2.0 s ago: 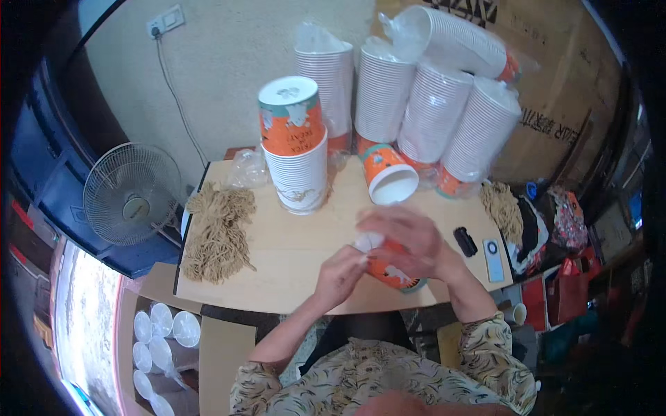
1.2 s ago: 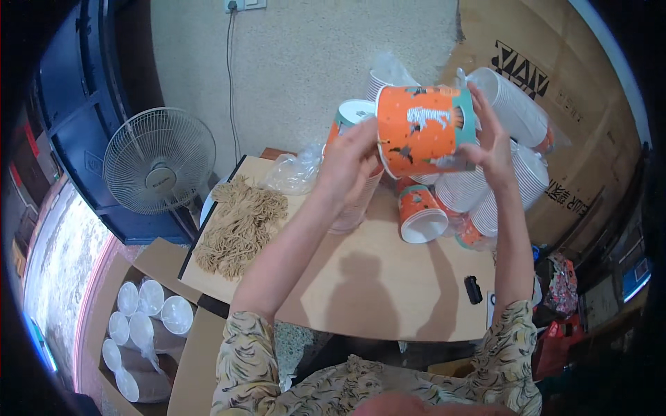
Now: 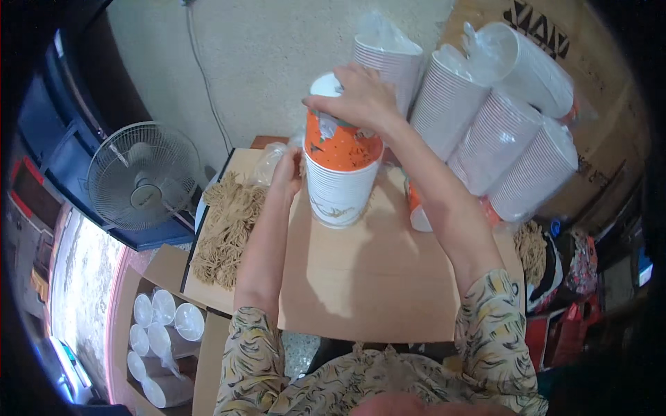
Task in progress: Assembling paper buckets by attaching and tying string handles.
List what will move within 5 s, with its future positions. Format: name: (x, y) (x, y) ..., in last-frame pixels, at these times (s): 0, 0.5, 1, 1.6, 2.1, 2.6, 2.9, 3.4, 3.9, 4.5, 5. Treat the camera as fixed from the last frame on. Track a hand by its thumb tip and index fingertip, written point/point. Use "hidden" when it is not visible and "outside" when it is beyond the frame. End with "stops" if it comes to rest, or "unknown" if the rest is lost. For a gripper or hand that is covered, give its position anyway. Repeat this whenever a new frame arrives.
orange paper bucket: hidden (438, 213) (429, 209) (412, 232) (388, 285) (373, 290) (374, 289) (379, 295) (381, 295) (341, 267) (377, 263)
short stack of nested orange buckets: (418, 210) (418, 210) (430, 183) (436, 211) stops
left hand: (300, 147)/(301, 151) (401, 233)/(397, 233) (407, 210)/(403, 210) (389, 241)/(388, 230) (352, 281)/(361, 285) (340, 294)/(353, 289) (343, 295)/(353, 291) (354, 291)/(362, 291) (356, 294)/(367, 292) (332, 292)/(336, 285) (336, 296)/(342, 284)
right hand: (311, 104)/(343, 73) (472, 193)/(474, 188) (450, 210)/(455, 209) (439, 276)/(453, 219) (396, 319)/(414, 264) (377, 317)/(397, 272) (378, 316)/(397, 270) (365, 316)/(371, 290) (370, 313)/(378, 296) (444, 279)/(451, 269) (343, 353)/(339, 343)

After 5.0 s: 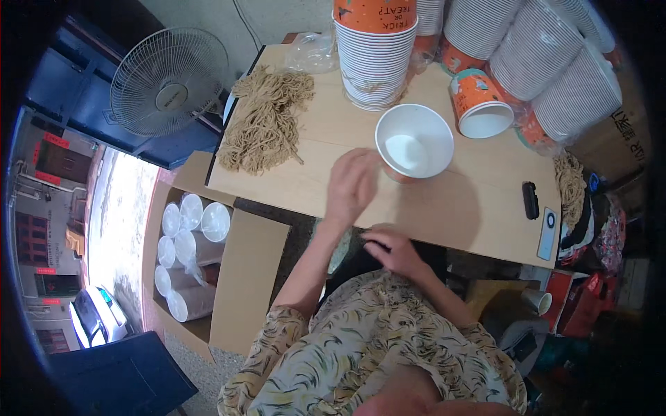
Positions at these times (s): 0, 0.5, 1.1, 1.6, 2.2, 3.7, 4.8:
orange paper bucket: (414, 144) (414, 144) (414, 144) (414, 144) (414, 144) (414, 144) (411, 166)
piece of jute string: hidden hidden hidden (298, 161) (365, 209) (399, 217) (420, 200)
left hand: (368, 174)/(375, 159) (292, 150)/(289, 148) (292, 154)/(290, 156) (300, 165)/(299, 168) (393, 244)/(397, 239) (400, 212)/(399, 222) (385, 188)/(387, 196)
right hand: (369, 248)/(366, 237) (402, 220)/(399, 219) (403, 222)/(399, 219) (401, 224)/(399, 220) (400, 240)/(396, 239) (421, 220)/(423, 220) (409, 194)/(410, 197)

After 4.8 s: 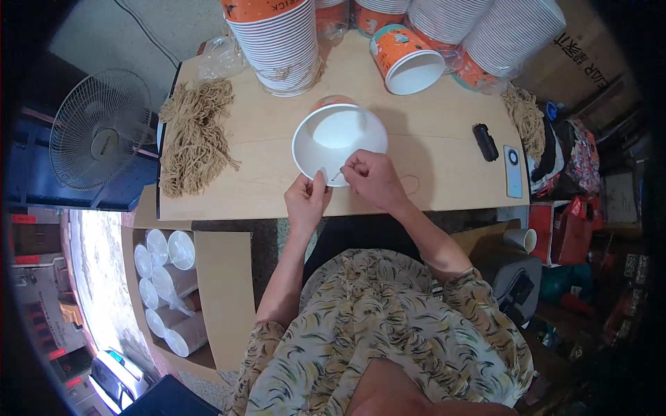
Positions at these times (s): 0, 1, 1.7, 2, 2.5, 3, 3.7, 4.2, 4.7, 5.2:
orange paper bucket: (339, 141) (339, 140) (341, 141) (340, 142) (341, 140) (342, 137) (336, 121) (341, 112) (327, 112) (331, 134)
piece of jute string: (359, 174) (354, 173) (354, 174) (353, 174) (353, 174) (345, 177) (339, 170) (335, 159) (345, 157) (356, 157)
left hand: (321, 172)/(325, 179) (323, 172)/(326, 182) (324, 172)/(328, 180) (324, 172)/(328, 182) (325, 172)/(329, 180) (329, 171)/(334, 174) (331, 172)/(325, 164) (329, 159)/(324, 155) (342, 173)/(339, 168) (354, 162)/(359, 138)
right hand: (345, 171)/(348, 173) (345, 170)/(349, 172) (346, 173)/(349, 176) (349, 172)/(351, 176) (351, 174)/(357, 172) (344, 175)/(353, 176) (349, 165)/(347, 158) (355, 154)/(357, 155) (366, 144)/(364, 129) (360, 159)/(361, 163)

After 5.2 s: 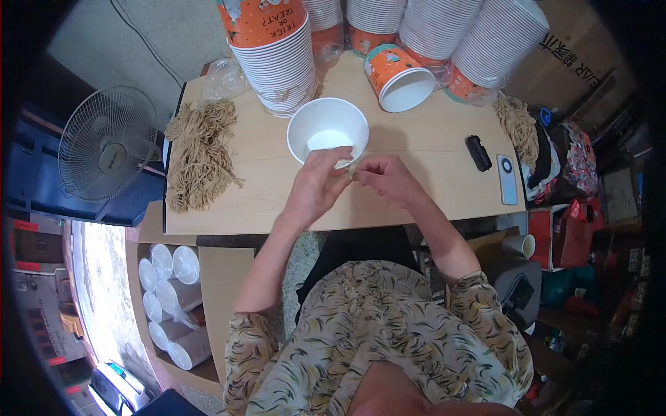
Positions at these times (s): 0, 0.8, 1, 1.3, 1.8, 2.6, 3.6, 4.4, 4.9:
piece of jute string: (352, 173) (353, 160) (358, 158) (370, 152) (372, 166) (366, 172) (355, 175) stops
left hand: (350, 178)/(354, 155) (334, 172)/(346, 152) (357, 169)/(365, 143) (361, 159)/(368, 162) (358, 171)/(366, 177) (352, 177)/(359, 178) (351, 183)/(352, 168) (348, 174)/(351, 175) (349, 176)/(351, 173)
right hand: (356, 175)/(357, 179) (366, 168)/(368, 170) (367, 161)/(370, 163) (372, 151)/(373, 153) (378, 166)/(381, 165) (374, 167)/(372, 168) (361, 173)/(362, 176) (365, 186)/(365, 178) (363, 184)/(365, 182)

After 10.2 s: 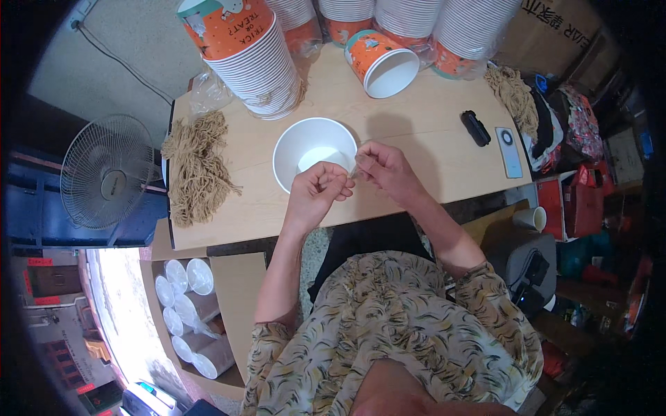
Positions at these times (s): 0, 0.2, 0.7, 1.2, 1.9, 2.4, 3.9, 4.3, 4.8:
piece of jute string: (354, 173) (354, 172) (362, 188) (366, 196) (349, 209) (321, 170) (309, 184) (314, 184) (308, 170)
left hand: (343, 175)/(346, 175) (343, 175)/(348, 172) (353, 199)/(349, 192) (336, 203)/(338, 197) (311, 200)/(301, 170) (296, 133)/(306, 122) (321, 229)/(323, 227) (326, 223)/(327, 224) (317, 195)/(324, 207)
right hand: (358, 158)/(358, 165) (360, 153)/(360, 161) (365, 193)/(367, 188) (396, 200)/(402, 199) (385, 220)/(388, 214) (358, 171)/(340, 164) (339, 224)/(339, 221) (347, 210)/(345, 210) (356, 160)/(356, 159)

